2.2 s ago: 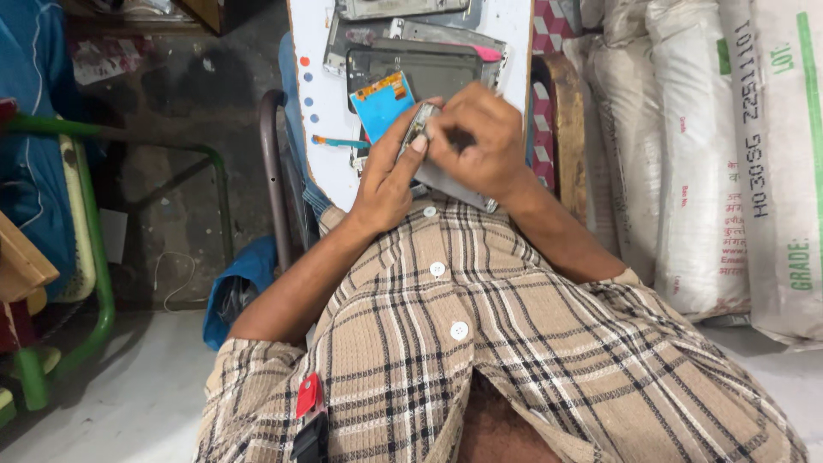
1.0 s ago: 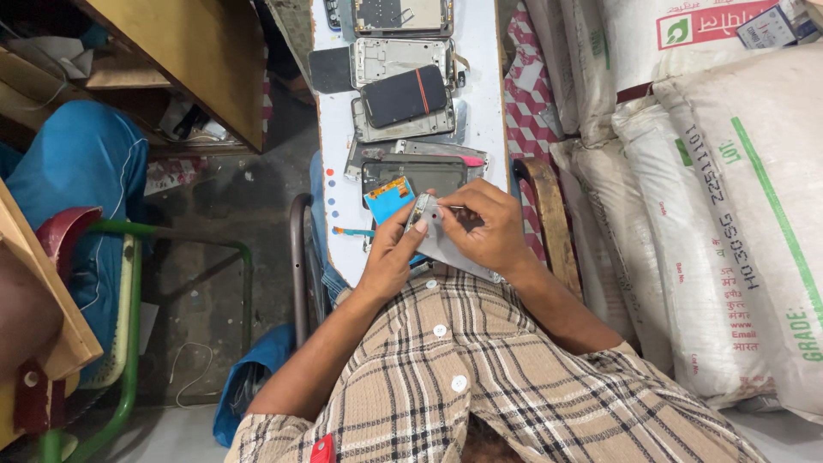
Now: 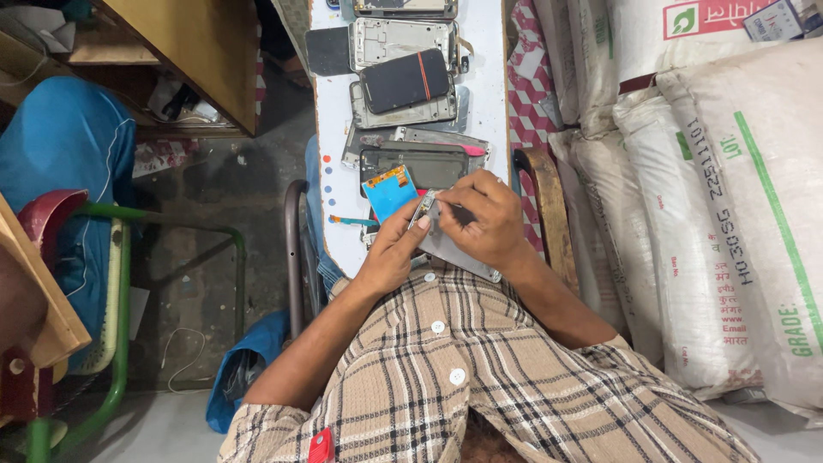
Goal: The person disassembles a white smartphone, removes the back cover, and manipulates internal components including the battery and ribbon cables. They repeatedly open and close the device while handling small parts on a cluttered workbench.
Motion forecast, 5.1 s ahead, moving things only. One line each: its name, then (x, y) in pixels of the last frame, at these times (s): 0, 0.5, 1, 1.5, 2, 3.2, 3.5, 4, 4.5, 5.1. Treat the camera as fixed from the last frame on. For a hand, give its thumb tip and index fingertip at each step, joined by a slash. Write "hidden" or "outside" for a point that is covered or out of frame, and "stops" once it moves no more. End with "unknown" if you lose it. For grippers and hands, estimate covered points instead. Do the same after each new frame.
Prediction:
silver smartphone mid-frame: (453, 242) (452, 239) (453, 241) (452, 240) (455, 239) (456, 202) (464, 205) (460, 219) (439, 194) (432, 187)
thin metal blade tool: (436, 198) (435, 205) (440, 193) (436, 196) (436, 203) (511, 170) (512, 161) (498, 163) (403, 218) (392, 227)
left hand: (426, 219)/(442, 198) (428, 220)/(443, 198) (429, 220)/(441, 198) (428, 220)/(442, 200) (430, 220)/(442, 199) (409, 209)/(414, 176) (384, 201)/(432, 183) (414, 198)/(472, 205) (394, 188)/(443, 205) (393, 192)/(443, 198)
right hand: (444, 203)/(443, 194) (440, 209)/(443, 202) (444, 199)/(449, 194) (440, 206)/(447, 200) (441, 209)/(446, 201) (516, 172)/(519, 170) (517, 163)/(522, 159) (502, 161)/(506, 156) (413, 220)/(404, 205) (402, 229)/(409, 222)

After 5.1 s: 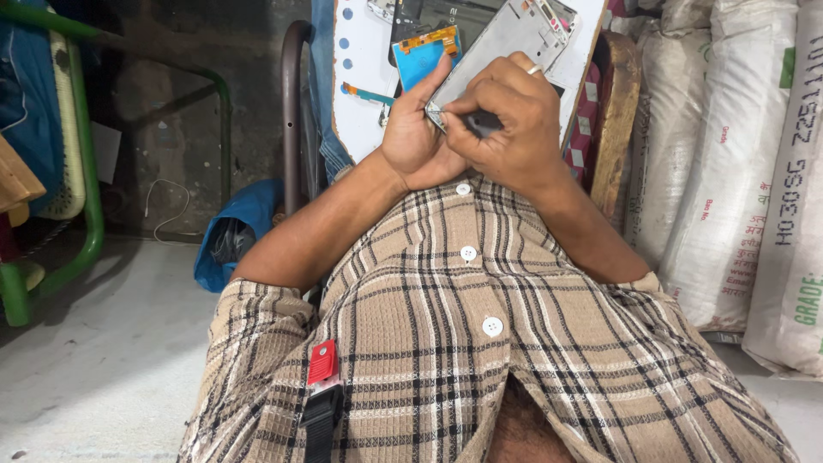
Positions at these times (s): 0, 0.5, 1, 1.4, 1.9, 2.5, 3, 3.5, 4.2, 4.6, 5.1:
silver smartphone mid-frame: (499, 62) (498, 68) (500, 62) (503, 64) (500, 67) (504, 74) (495, 85) (488, 82) (502, 112) (517, 74) (528, 72)
thin metal blade tool: (435, 111) (447, 94) (438, 107) (453, 96) (432, 120) (435, 120) (544, 54) (505, 69) (495, 82) (490, 90) (485, 103)
left hand: (442, 60)/(510, 82) (445, 60)/(497, 87) (439, 64)/(509, 80) (443, 62)/(502, 66) (447, 63)/(505, 77) (453, 66)/(509, 87) (432, 54)/(510, 67) (439, 52)/(504, 71) (459, 73)/(513, 96) (466, 42)/(518, 76) (467, 61)/(524, 74)
right hand: (448, 117)/(460, 109) (452, 104)/(469, 103) (448, 110)/(454, 106) (460, 101)/(467, 95) (450, 117)/(453, 109) (447, 120)/(452, 114) (546, 61)/(553, 52) (510, 84)/(509, 66) (505, 107)/(513, 91) (497, 94)/(507, 80) (498, 108)/(508, 96)

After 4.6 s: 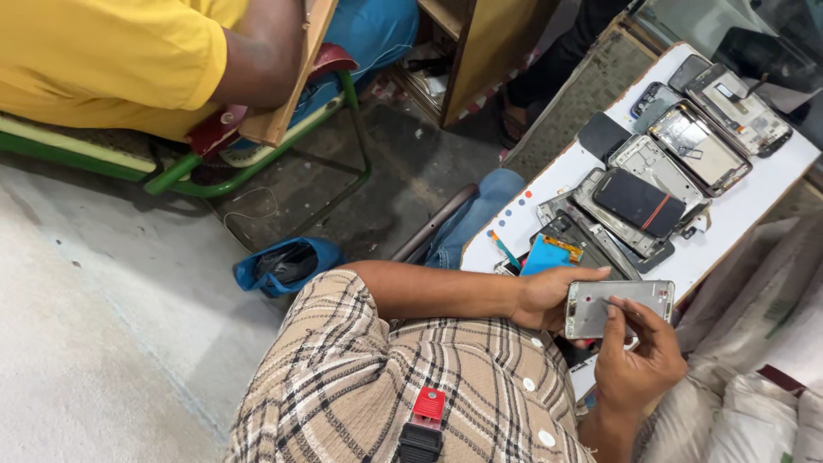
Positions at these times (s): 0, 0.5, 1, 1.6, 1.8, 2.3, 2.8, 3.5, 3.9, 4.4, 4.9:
thin metal blade tool: (610, 302) (604, 307) (595, 300) (585, 302) (581, 301) (580, 298) (582, 301) (615, 300) (609, 305) (597, 308) (674, 326)
left hand: (599, 270)/(617, 311) (594, 279)/(622, 312) (607, 282)/(631, 325) (601, 279)/(631, 319) (598, 281)/(627, 318) (596, 284)/(624, 318) (592, 285)/(622, 317) (588, 285)/(616, 319) (591, 285)/(615, 321) (594, 287)/(618, 320) (597, 260)/(640, 307)
right hand: (614, 308)/(624, 305) (609, 315)/(622, 313) (598, 307)/(611, 307) (584, 304)/(600, 309) (580, 308)/(597, 311) (578, 305)/(594, 308) (584, 304)/(600, 310) (613, 301)/(626, 308) (605, 310)/(620, 316) (601, 312)/(616, 319) (678, 326)/(692, 335)

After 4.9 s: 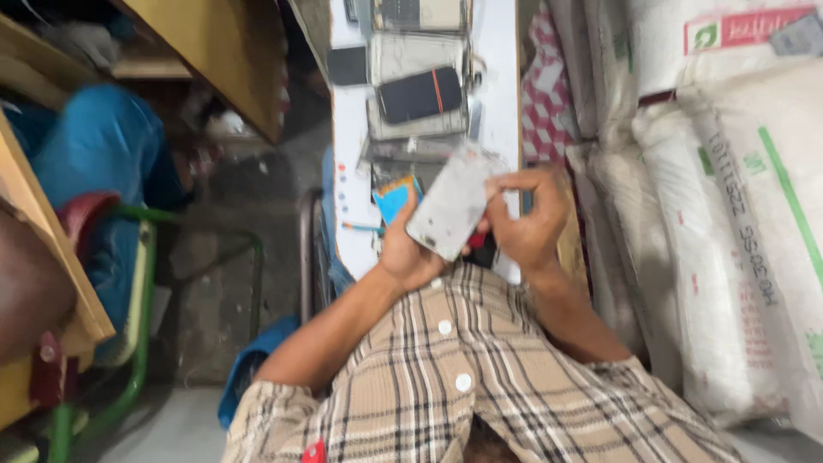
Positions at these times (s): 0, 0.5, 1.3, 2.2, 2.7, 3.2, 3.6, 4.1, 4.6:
silver smartphone mid-frame: (459, 201) (447, 190) (441, 185) (433, 186) (458, 205) stops
thin metal blade tool: (489, 184) (514, 182) (507, 190) (492, 114) hidden hidden hidden hidden hidden
left hand: (407, 181)/(470, 181) (382, 181)/(458, 174) (392, 179)/(456, 170) (432, 195)/(404, 153) (449, 218)/(440, 168) (436, 210)/(430, 179) (445, 216)/(435, 180) (436, 210)/(434, 188) (441, 207)/(436, 194)
right hand: (491, 181)/(505, 179) (524, 182)/(538, 179) (514, 184)/(522, 180) (492, 118)/(498, 108) (465, 211)/(464, 150) (476, 219)/(488, 197) (470, 215)/(476, 205) (464, 210)/(470, 203) (464, 208)/(469, 201)

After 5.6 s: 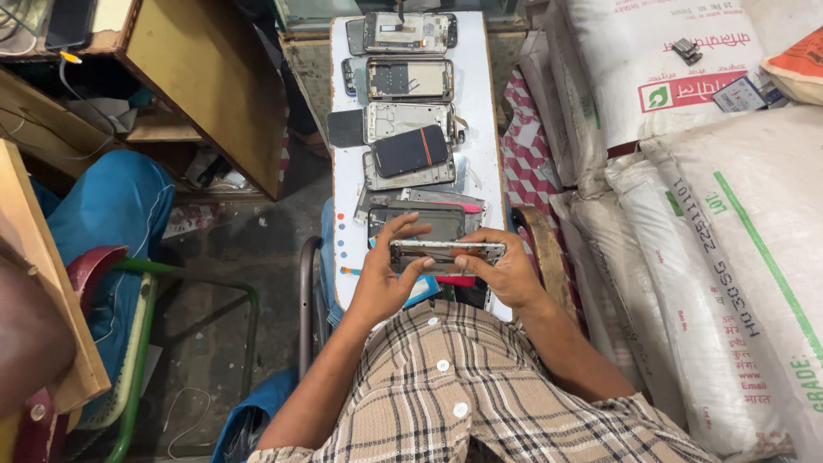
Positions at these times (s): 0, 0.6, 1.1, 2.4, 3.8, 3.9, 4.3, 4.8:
silver smartphone mid-frame: (446, 256) (446, 263) (444, 263) (446, 263) (447, 261) (439, 254) (440, 233) (446, 227)
left hand: (429, 262)/(416, 218) (428, 265)/(418, 246) (427, 262)/(415, 254) (436, 270)/(438, 257) (429, 261)/(429, 246) (417, 244)/(418, 231) (362, 224)/(404, 205) (396, 235)/(400, 203)
right hand: (459, 260)/(458, 249) (455, 272)/(469, 261) (454, 266)/(468, 261) (460, 264)/(464, 260) (467, 256)/(465, 243) (472, 247)/(470, 226) (489, 225)/(480, 205) (494, 219)/(485, 200)

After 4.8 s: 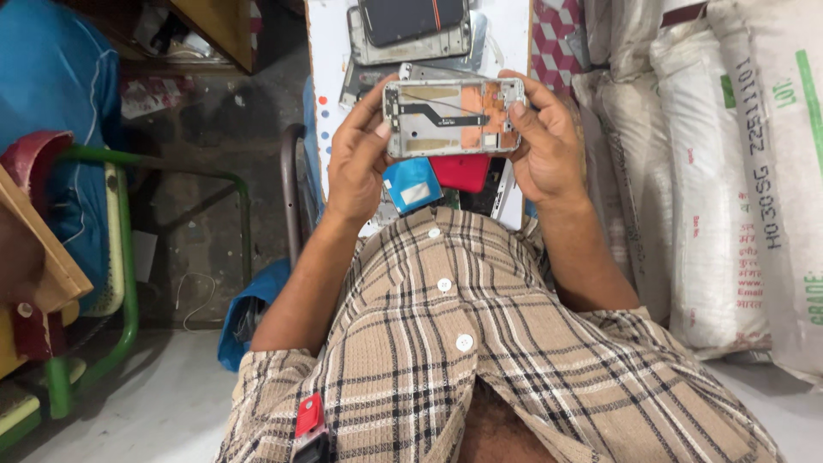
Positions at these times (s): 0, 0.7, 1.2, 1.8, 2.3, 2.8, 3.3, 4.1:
silver smartphone mid-frame: (453, 117) (450, 134) (460, 129) (460, 131) (460, 131) (460, 131) (451, 135) (451, 135)
left hand: (388, 127)/(393, 83) (395, 128)/(394, 107) (398, 138)/(394, 105) (396, 143)/(384, 113) (396, 143)/(384, 114) (390, 133)/(396, 119) (404, 137)/(403, 119) (400, 123)/(388, 102)
right hand: (516, 105)/(505, 79) (509, 121)/(500, 93) (516, 118)/(507, 90) (512, 120)/(506, 91) (511, 122)/(507, 94) (514, 117)/(507, 90) (508, 122)/(500, 95) (503, 128)/(497, 97)

